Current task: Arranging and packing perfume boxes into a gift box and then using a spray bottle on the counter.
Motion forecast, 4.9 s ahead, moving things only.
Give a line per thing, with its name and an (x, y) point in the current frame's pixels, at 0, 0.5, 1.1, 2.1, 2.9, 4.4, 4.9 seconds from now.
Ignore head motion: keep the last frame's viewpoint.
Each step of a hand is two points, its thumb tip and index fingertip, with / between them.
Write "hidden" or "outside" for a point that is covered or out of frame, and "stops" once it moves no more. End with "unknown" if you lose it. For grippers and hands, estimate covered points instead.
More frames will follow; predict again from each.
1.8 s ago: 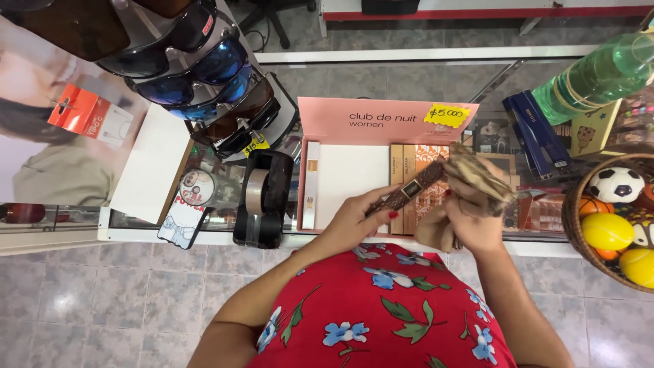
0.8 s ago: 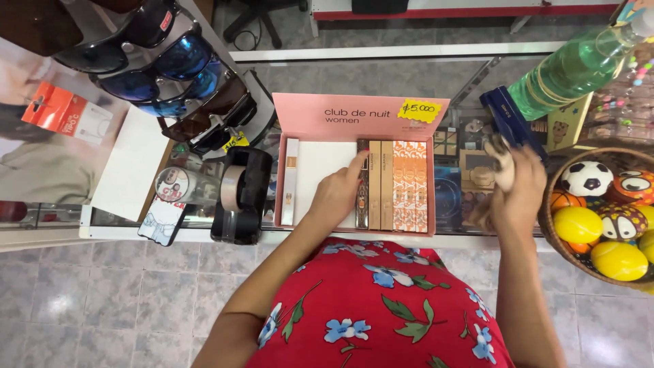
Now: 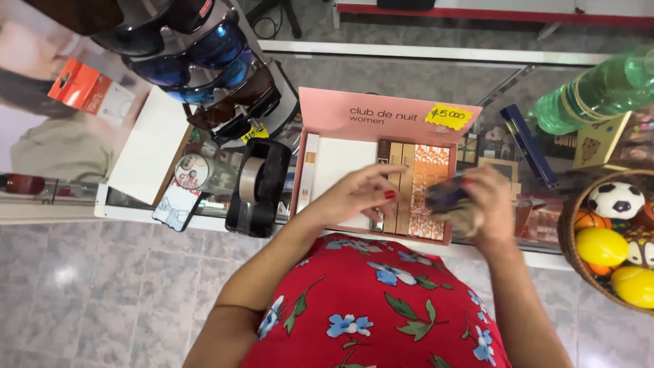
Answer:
navy blue perfume box: (450, 194) (401, 186) (371, 209) (407, 164) (350, 215) (342, 186) (336, 174)
navy blue perfume box: (529, 146) (529, 146) (529, 146) (529, 146) (529, 146) (529, 146) (494, 133)
beige cleaning cloth: (462, 217) (443, 192) (421, 185) (389, 235) (417, 204) (506, 190) (515, 184)
left hand: (387, 191)/(402, 170) (386, 229)/(392, 191) (365, 233)/(397, 203) (389, 202)/(387, 209) (363, 217)/(385, 193) (344, 183)/(359, 155) (348, 182)/(359, 168)
right hand: (446, 208)/(461, 183) (447, 192)/(447, 178) (416, 188)/(434, 156) (412, 199)/(404, 208) (409, 198)/(414, 187) (507, 183)/(511, 174) (506, 172)/(517, 160)

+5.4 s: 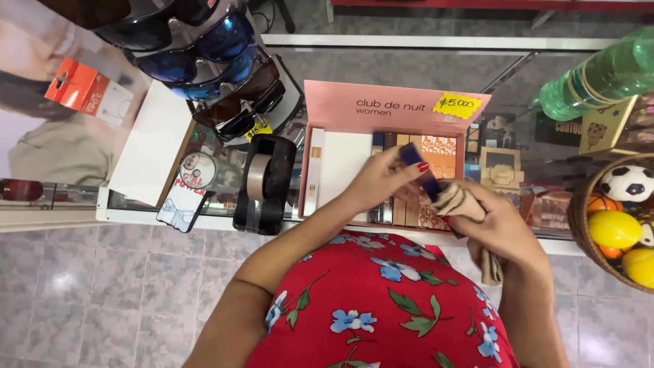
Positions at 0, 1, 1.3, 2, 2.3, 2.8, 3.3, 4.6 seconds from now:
navy blue perfume box: (422, 172) (460, 181) (457, 151) (454, 169) (427, 164) (341, 142) (366, 152) (419, 192)
beige cleaning cloth: (465, 210) (494, 192) (433, 206) (449, 209) (434, 205) (435, 216) (441, 212) (491, 212)
left hand: (422, 174)/(423, 161) (409, 212)/(417, 201) (415, 204)/(415, 191) (420, 217)/(421, 198) (396, 192)/(397, 157) (324, 124)/(330, 113) (334, 136)/(335, 135) (386, 205)/(377, 188)
right hand: (452, 219)/(445, 186) (498, 172)/(525, 137) (439, 180)/(435, 179) (459, 179)/(447, 173) (414, 214)/(414, 203) (415, 213)/(414, 198) (417, 196)/(429, 188) (494, 193)/(492, 186)

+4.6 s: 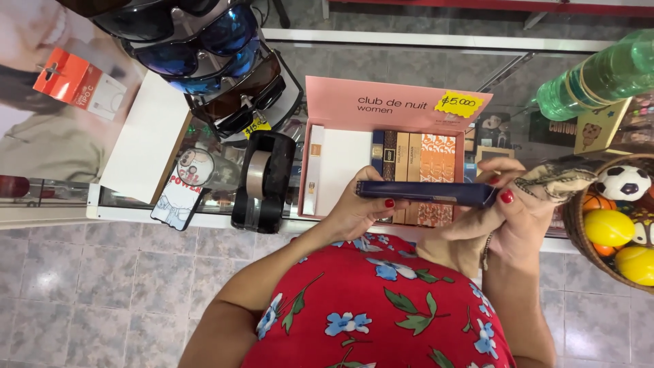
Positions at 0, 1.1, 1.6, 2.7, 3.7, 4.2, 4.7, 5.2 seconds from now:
navy blue perfume box: (425, 192) (420, 210) (398, 178) (364, 170) (348, 179) stops
beige cleaning cloth: (496, 213) (506, 227) (470, 211) (479, 206) (411, 162) (380, 205) (343, 166) (310, 142)
left hand: (389, 204)/(380, 187) (384, 209)/(371, 184) (361, 208)/(362, 199) (362, 192)/(368, 169) (351, 212)/(346, 177) (346, 226)/(336, 192) (343, 226)/(336, 205) (322, 219)/(317, 224)
right hand: (499, 193)/(497, 187) (497, 225)/(492, 216) (469, 173)/(463, 170) (469, 183)/(474, 176) (422, 184)/(426, 139) (398, 213)/(378, 207) (365, 179)/(342, 171) (323, 159)/(306, 152)

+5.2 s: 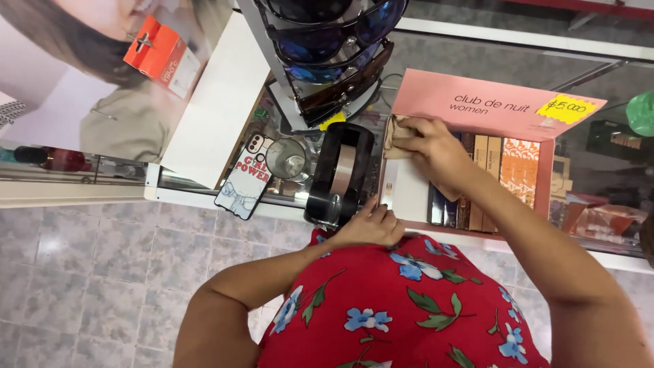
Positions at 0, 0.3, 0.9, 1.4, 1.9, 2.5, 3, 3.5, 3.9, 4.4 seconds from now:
beige cleaning cloth: (399, 140) (400, 190) (530, 177) (572, 229) (597, 134) (549, 211) (557, 226) (594, 211) (501, 231) outside
pink perfume display box: (475, 156) (473, 158) (470, 160) (470, 160) (466, 160) (505, 124) (499, 126) (506, 135) (499, 126) (530, 169)
left hand: (400, 221)/(393, 225) (402, 222)/(393, 227) (422, 223)/(413, 190) (494, 194)/(467, 161) (453, 229)/(447, 228) (500, 197)/(478, 196) (478, 192)/(462, 187) (487, 181)/(473, 178) (471, 190)/(460, 185) (505, 221)/(487, 215)
right hand: (412, 160)/(393, 151) (407, 204)/(392, 201) (533, 209)/(513, 197) (558, 213)/(546, 188) (572, 155)/(579, 129) (532, 226)/(521, 205) (545, 238)/(537, 224) (562, 224)/(552, 206) (497, 241)/(478, 224) outside

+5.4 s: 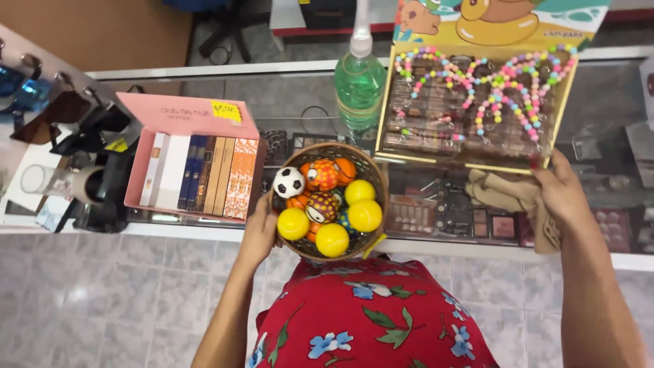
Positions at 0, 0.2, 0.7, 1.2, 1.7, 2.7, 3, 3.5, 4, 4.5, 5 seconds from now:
beige cleaning cloth: (511, 199) (511, 199) (425, 211) (622, 244) (460, 231) (564, 240) stops
green spray bottle: (360, 80) (360, 80) (360, 80) (338, 55) (336, 117) (374, 233) (221, 288) (131, 320) (107, 315) (120, 298) (121, 292)
wicker basket of toy balls: (329, 202) (317, 192) stops
yellow capybara display box with bead bracelets: (475, 92) (476, 92) (480, 99) (480, 99) (480, 99) (477, 96) (474, 86) (455, 80) (438, 89) (425, 105) (411, 101)
left hand: (277, 210)/(277, 190) (262, 200)/(257, 183) (364, 86)/(332, 32) (339, 35)/(328, 19) (345, 116)/(342, 77) (354, 250)/(362, 208) (138, 356)/(160, 298) outside/(47, 339) outside/(34, 326) (21, 343)/(55, 304) (28, 329)/(61, 293)
right hand: (537, 167)/(540, 145) (551, 174)/(554, 151) (426, 219)/(426, 205) (614, 256)/(627, 245) (455, 220)/(441, 211) (548, 125)/(548, 105) (553, 91)/(549, 81) (545, 96)/(554, 73) (515, 126)/(525, 106) (492, 148)/(495, 124) (487, 137)/(491, 109)

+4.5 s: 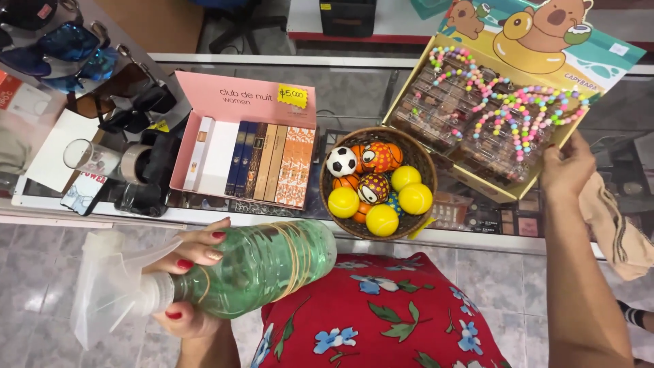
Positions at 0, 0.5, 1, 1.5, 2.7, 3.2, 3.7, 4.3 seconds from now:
green spray bottle: (235, 271) (237, 263) (232, 254) (375, 217) (622, 195) (619, 188) stops
yellow capybara display box with bead bracelets: (501, 102) (489, 97) (442, 70) (436, 73) stops
left hand: (170, 307)/(190, 270) (173, 293)/(192, 260) (178, 290)/(190, 255) (364, 220)/(375, 161) (584, 225)/(567, 204) (427, 239)/(392, 169) (396, 231)/(373, 159) (396, 231)/(376, 158)
right hand: (554, 147)/(559, 125) (554, 136)/(560, 110) (514, 78)/(512, 53) (578, 114)/(591, 98) (642, 269)/(609, 248) (515, 225)/(536, 175) (490, 229)/(516, 181) (484, 231)/(513, 185)

